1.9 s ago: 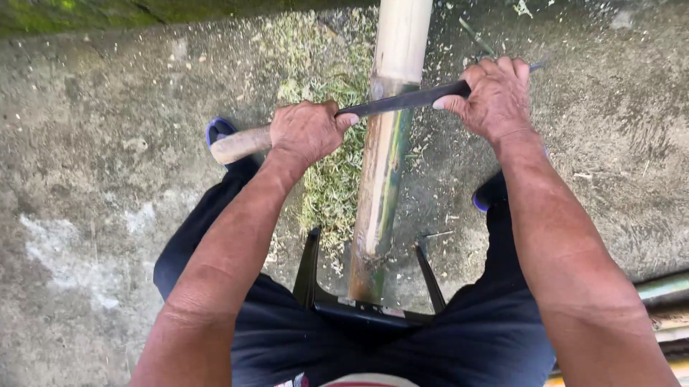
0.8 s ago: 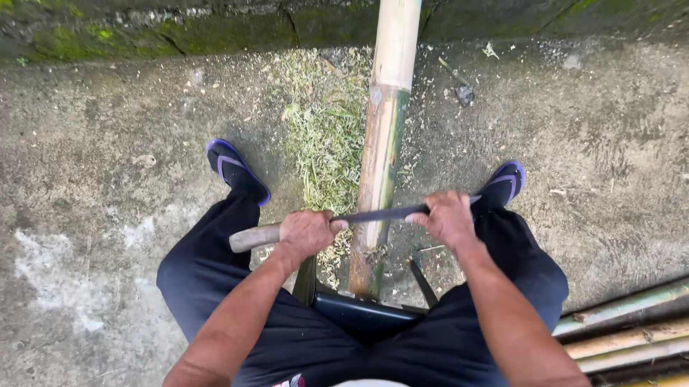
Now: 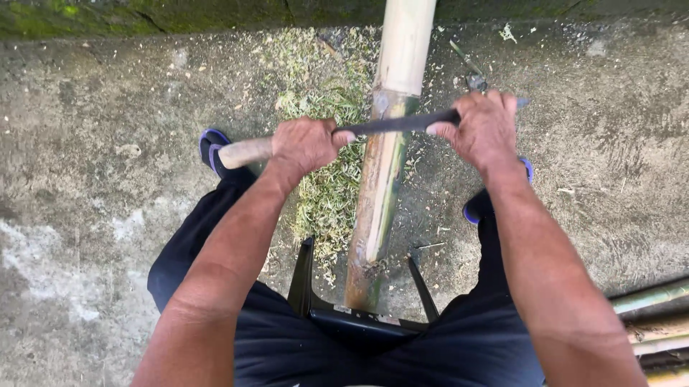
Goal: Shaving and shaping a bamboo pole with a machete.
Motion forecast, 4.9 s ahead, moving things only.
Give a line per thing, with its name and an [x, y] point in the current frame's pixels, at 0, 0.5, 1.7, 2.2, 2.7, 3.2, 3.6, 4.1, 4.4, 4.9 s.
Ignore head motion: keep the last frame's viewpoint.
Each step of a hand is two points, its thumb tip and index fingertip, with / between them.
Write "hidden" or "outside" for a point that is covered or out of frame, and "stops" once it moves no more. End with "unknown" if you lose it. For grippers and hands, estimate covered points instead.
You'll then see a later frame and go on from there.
machete with wooden handle: [372, 127] [361, 172] [366, 110] [366, 120] [364, 127] [358, 172] [355, 220] [349, 250] [356, 234] [358, 259]
left hand: [355, 133]/[329, 144] [351, 178]/[328, 180] [343, 119]/[317, 129] [353, 125]/[324, 139] [345, 136]/[321, 142] [347, 177]/[320, 182] [338, 226]/[317, 226] [339, 256]/[317, 257] [345, 245]/[324, 247] [348, 264]/[327, 266]
right hand: [429, 134]/[448, 124] [423, 176]/[440, 164] [432, 121]/[466, 102] [440, 121]/[461, 116] [436, 130]/[452, 124] [426, 177]/[448, 166] [413, 221]/[439, 211] [410, 254]/[432, 238] [416, 238]/[436, 222] [419, 267]/[437, 249]

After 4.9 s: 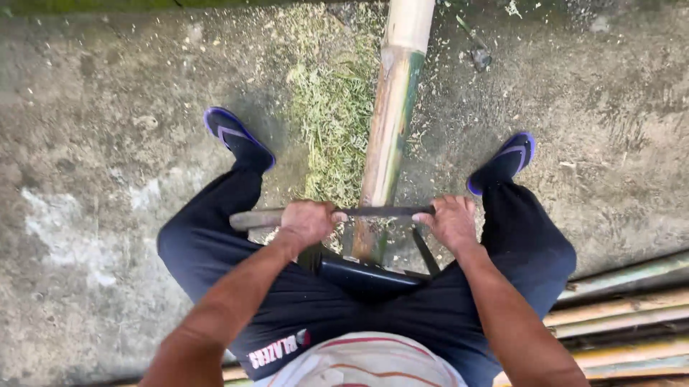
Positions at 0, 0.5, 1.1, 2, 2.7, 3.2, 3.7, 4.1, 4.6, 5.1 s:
machete with wooden handle: [357, 212] [373, 122] [368, 119] [369, 123] [365, 114] [363, 150] [363, 161] [366, 145] [359, 191] [361, 179]
left hand: [349, 214]/[328, 218] [353, 127]/[332, 135] [351, 123]/[328, 140] [346, 126]/[329, 138] [350, 124]/[325, 130] [349, 155]/[322, 163] [350, 164]/[324, 172] [348, 150]/[326, 155] [347, 195]/[323, 202] [340, 196]/[326, 194]
right hand: [415, 220]/[433, 205] [429, 125]/[454, 109] [428, 122]/[453, 114] [428, 122]/[447, 115] [427, 115]/[446, 106] [421, 154]/[440, 147] [421, 166]/[443, 156] [423, 147]/[442, 138] [416, 199]/[437, 186] [414, 180]/[434, 168]

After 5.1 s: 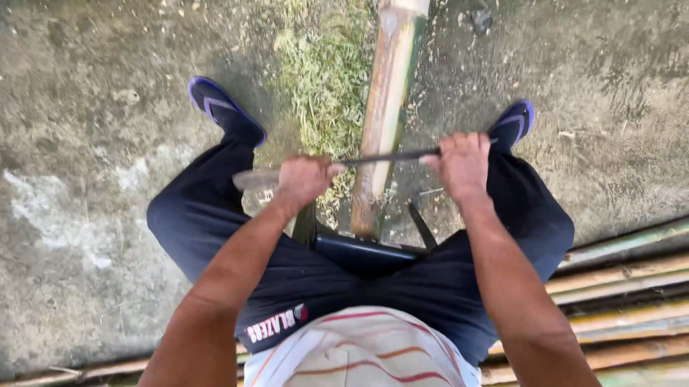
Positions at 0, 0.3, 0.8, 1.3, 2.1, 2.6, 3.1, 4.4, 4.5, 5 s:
machete with wooden handle: [365, 159] [364, 169] [360, 178] [370, 149] [374, 126] [391, 68] [391, 56] [387, 12] [384, 42] [390, 15]
left hand: [344, 177]/[329, 176] [345, 175]/[327, 174] [343, 177]/[327, 180] [359, 160]/[345, 168] [318, 124]/[310, 118] [324, 64]/[322, 60] [319, 58]/[322, 57] [335, 3]/[331, 3] [330, 26]/[328, 25] [333, 19]/[330, 22]
right hand: [420, 159]/[441, 146] [421, 186]/[441, 179] [422, 182]/[439, 175] [388, 182]/[419, 165] [459, 114]/[450, 122] [485, 59]/[469, 67] [486, 37]/[469, 43] [491, 18]/[476, 27] [482, 40]/[470, 43] [496, 10]/[485, 16]

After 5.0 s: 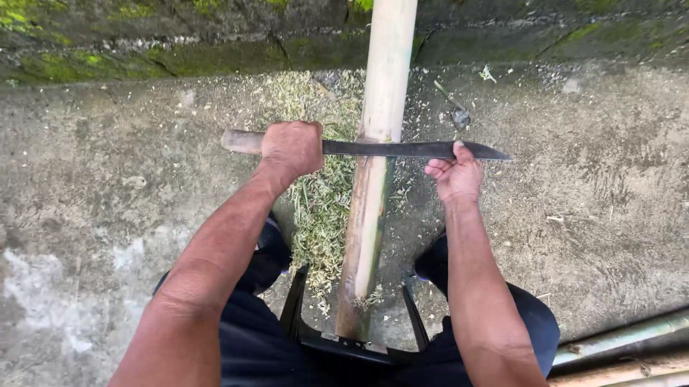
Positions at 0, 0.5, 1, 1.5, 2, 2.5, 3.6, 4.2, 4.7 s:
machete with wooden handle: [365, 148] [360, 190] [363, 158] [374, 133] [377, 162] [374, 187] [379, 136] [375, 159] [382, 150]
left hand: [312, 156]/[310, 156] [312, 179]/[309, 179] [311, 158]/[308, 154] [321, 138]/[314, 141] [319, 167]/[313, 165] [311, 188]/[313, 191] [315, 137]/[313, 138] [310, 158]/[306, 154] [309, 154]/[313, 152]
right hand: [462, 142]/[452, 146] [449, 178]/[438, 184] [459, 151]/[445, 154] [468, 128]/[452, 130] [467, 134]/[452, 145] [458, 167]/[443, 172] [479, 114]/[459, 122] [461, 147]/[450, 152] [469, 138]/[456, 139]

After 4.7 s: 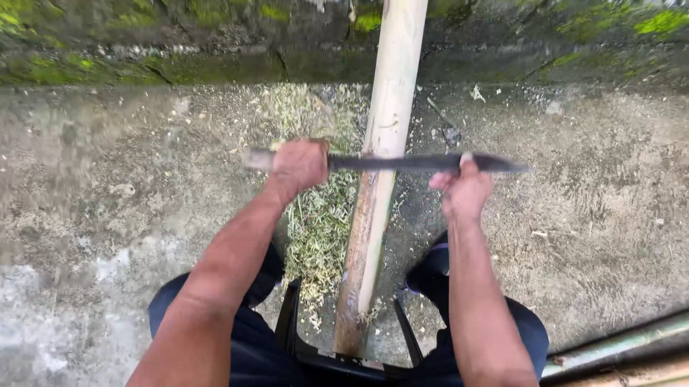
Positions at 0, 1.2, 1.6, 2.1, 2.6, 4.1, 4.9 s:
machete with wooden handle: [385, 163] [385, 165] [369, 191] [365, 197] [376, 193] [363, 180] [376, 139]
left hand: [315, 165]/[318, 164] [318, 162]/[316, 160] [328, 188]/[324, 183] [314, 194]/[309, 191] [322, 194]/[312, 196] [318, 171]/[310, 168] [323, 155]/[316, 156]
right hand: [469, 154]/[456, 155] [465, 158]/[450, 161] [457, 190]/[445, 191] [449, 189]/[435, 192] [457, 178]/[448, 181] [454, 159]/[440, 162] [464, 142]/[449, 148]

